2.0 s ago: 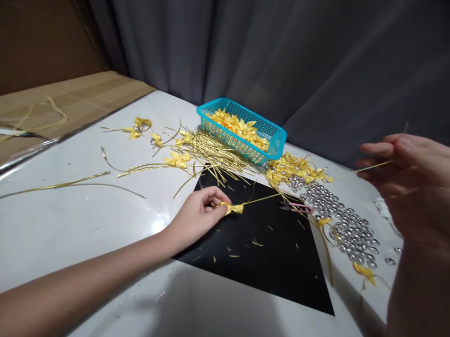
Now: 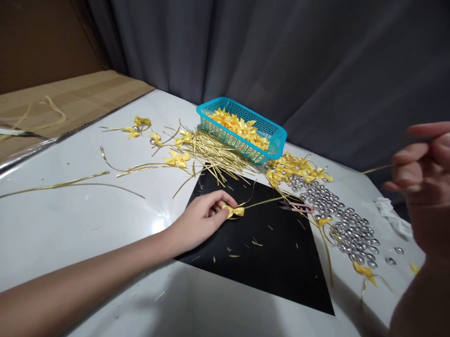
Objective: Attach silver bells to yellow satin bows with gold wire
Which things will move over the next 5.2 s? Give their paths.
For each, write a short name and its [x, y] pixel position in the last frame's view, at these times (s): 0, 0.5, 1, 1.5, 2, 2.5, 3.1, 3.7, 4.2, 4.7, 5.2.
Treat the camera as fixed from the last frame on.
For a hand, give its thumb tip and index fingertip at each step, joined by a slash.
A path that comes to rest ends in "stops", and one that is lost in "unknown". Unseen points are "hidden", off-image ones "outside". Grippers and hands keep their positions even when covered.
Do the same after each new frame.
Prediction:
yellow satin bow with silver bell: [234, 212] [238, 204] [241, 200] [237, 200] [234, 196] [229, 193] [223, 191] [239, 225] [239, 216] [233, 197] [233, 196]
gold wire with needle: [281, 197] [245, 212] [238, 208] [232, 208] [232, 204] [236, 203] [238, 202] [239, 209] [242, 201] [233, 214] [229, 213]
left hand: [231, 209]/[236, 210] [239, 206]/[233, 204] [240, 206]/[234, 204] [236, 202]/[229, 201] [232, 195]/[208, 194] [228, 192]/[205, 192] [221, 190]/[201, 190] [234, 223]/[222, 217] [239, 214]/[216, 204] [236, 198]/[205, 190] [234, 197]/[204, 192]

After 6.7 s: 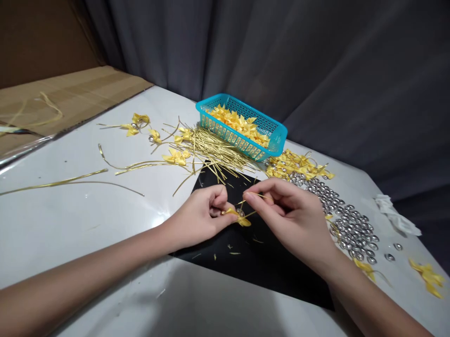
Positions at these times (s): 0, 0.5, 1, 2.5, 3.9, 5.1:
yellow satin bow with silver bell: [239, 217] [232, 195] [229, 192] [230, 193] [231, 198] [231, 199]
gold wire with needle: [244, 201] [247, 199] [222, 215] [230, 199] [229, 215] [228, 212]
left hand: [240, 215]/[217, 206] [233, 197]/[201, 190] [231, 191]/[201, 188] [233, 193]/[201, 192] [235, 199]/[206, 194] [234, 198]/[213, 195]
right hand: [248, 194]/[248, 199] [257, 186]/[257, 192] [230, 221]/[231, 228] [230, 204]/[237, 213] [234, 190]/[232, 195] [231, 191]/[235, 200]

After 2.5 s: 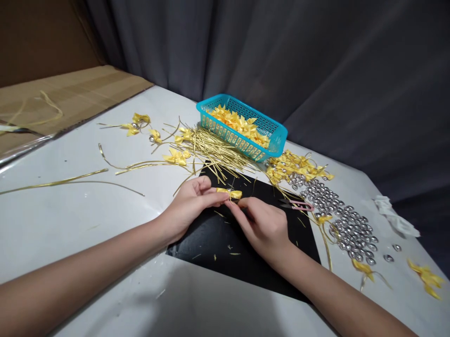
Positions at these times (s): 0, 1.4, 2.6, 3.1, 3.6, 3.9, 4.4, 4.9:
yellow satin bow with silver bell: [231, 194] [232, 199] [232, 199] [234, 201] stops
gold wire with needle: [230, 199] [230, 216] [229, 212] [228, 213] [237, 197] [244, 192] [251, 187] [259, 185]
left hand: [234, 194]/[202, 192] [236, 199]/[206, 195] [235, 199]/[214, 196] stops
right hand: [230, 204]/[238, 214] [235, 191]/[233, 196] [232, 191]/[236, 200] [237, 188]/[239, 197] [246, 182]/[246, 191] [259, 178]/[258, 187] [281, 169]/[285, 170] [306, 161]/[313, 161]

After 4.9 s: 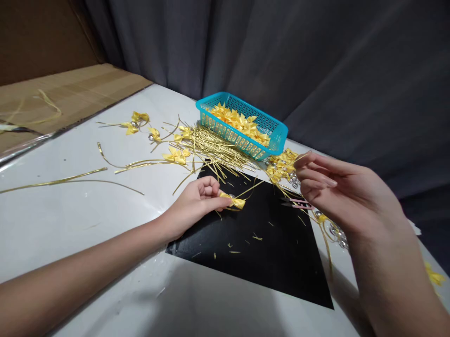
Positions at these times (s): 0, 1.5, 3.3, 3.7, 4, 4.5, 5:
yellow satin bow with silver bell: [234, 202] [233, 204] [234, 210] [237, 208] [238, 207] [237, 200] [230, 188]
gold wire with needle: [259, 183] [280, 188] [287, 197] [284, 208] [251, 212] [236, 203] [237, 202]
left hand: [235, 200]/[215, 196] [231, 204]/[209, 195] [237, 211]/[239, 210] [239, 211]/[238, 208] [238, 208]/[238, 205] [238, 198]/[234, 197] [232, 189]/[217, 182]
right hand: [307, 158]/[314, 158] [341, 159]/[353, 150] [375, 143]/[387, 145] [373, 163]/[365, 158] [262, 194]/[268, 197] [238, 208]/[247, 217] [241, 196]/[243, 189]

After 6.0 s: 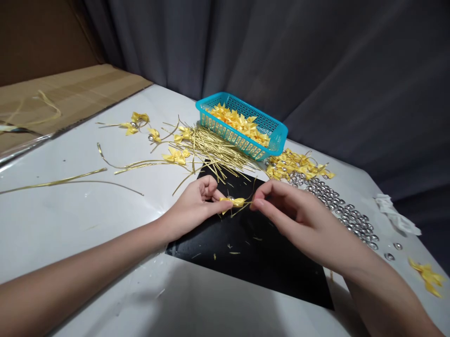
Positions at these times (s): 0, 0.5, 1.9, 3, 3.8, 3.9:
yellow satin bow with silver bell: [234, 203] [242, 236] [238, 222] [237, 205] stops
gold wire with needle: [244, 205] [238, 219] [243, 236] [234, 224] [243, 214] [237, 218]
left hand: [236, 204]/[211, 195] [243, 239]/[224, 215] [242, 224]/[216, 202] [239, 207]/[212, 196] [238, 204]/[209, 193] [239, 204]/[209, 193]
right hand: [255, 200]/[255, 209] [240, 206]/[241, 212] [253, 228]/[248, 231] [248, 224]/[238, 226] [244, 196]/[248, 204] [238, 197]/[237, 204]

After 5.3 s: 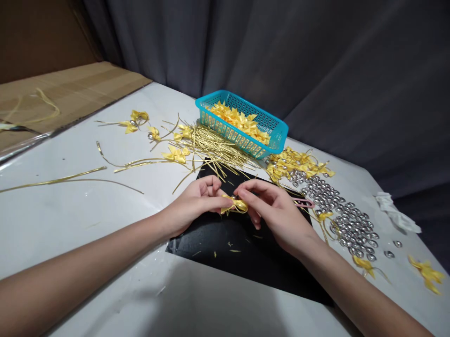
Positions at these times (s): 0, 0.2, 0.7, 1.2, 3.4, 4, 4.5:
yellow satin bow with silver bell: [236, 204] [236, 204] [236, 204] [237, 204] [235, 205] [235, 209] [241, 213]
gold wire with needle: [238, 210] [237, 210] [237, 213] [243, 194] [287, 187] [292, 191] [297, 195]
left hand: [238, 200]/[214, 193] [237, 201]/[213, 193] [236, 201]/[214, 194] [236, 202]/[213, 194] [235, 203]/[211, 194] [238, 209]/[213, 196] [243, 213]/[233, 204]
right hand: [235, 191]/[234, 197] [235, 192]/[237, 197] [236, 196]/[235, 199] [252, 178]/[252, 184] [358, 171]/[359, 153] unknown

